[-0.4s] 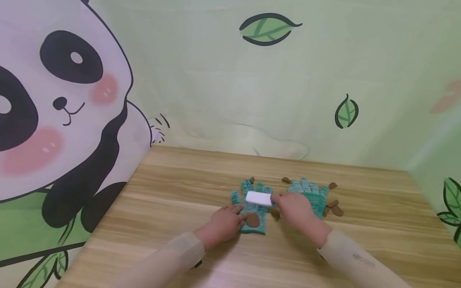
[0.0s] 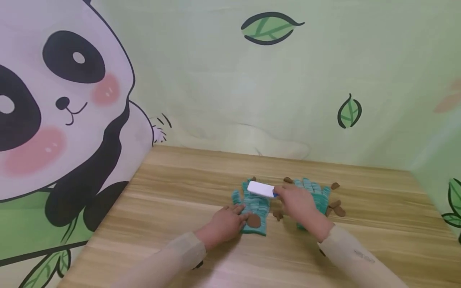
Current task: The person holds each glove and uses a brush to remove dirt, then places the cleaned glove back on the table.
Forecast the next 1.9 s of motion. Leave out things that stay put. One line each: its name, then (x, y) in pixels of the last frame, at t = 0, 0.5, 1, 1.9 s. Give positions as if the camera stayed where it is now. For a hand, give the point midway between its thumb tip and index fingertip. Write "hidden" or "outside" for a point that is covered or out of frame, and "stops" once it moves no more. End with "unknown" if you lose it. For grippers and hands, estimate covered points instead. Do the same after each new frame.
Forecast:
white brush with blue handle: (263, 190) (260, 201) (270, 187) (266, 195)

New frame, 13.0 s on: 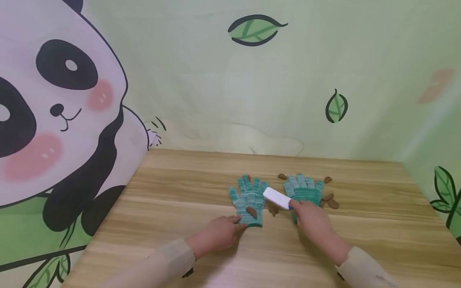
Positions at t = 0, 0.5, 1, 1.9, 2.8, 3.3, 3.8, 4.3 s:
white brush with blue handle: hidden (282, 197) (292, 198) (300, 209) (336, 221) (367, 212) (355, 203) hidden
flat brown dirt clump: (251, 212) (261, 204) (275, 199) stops

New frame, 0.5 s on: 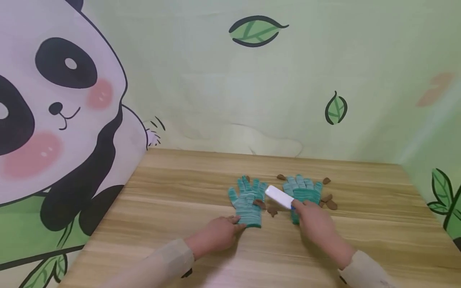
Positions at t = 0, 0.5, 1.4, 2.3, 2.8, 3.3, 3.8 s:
white brush with blue handle: (281, 198) (291, 199) (299, 209) (335, 222) (366, 213) (353, 204) hidden
flat brown dirt clump: (260, 205) (274, 200) stops
right hand: (281, 206) (290, 208) (302, 215) (334, 230) (361, 221) (352, 213) unknown

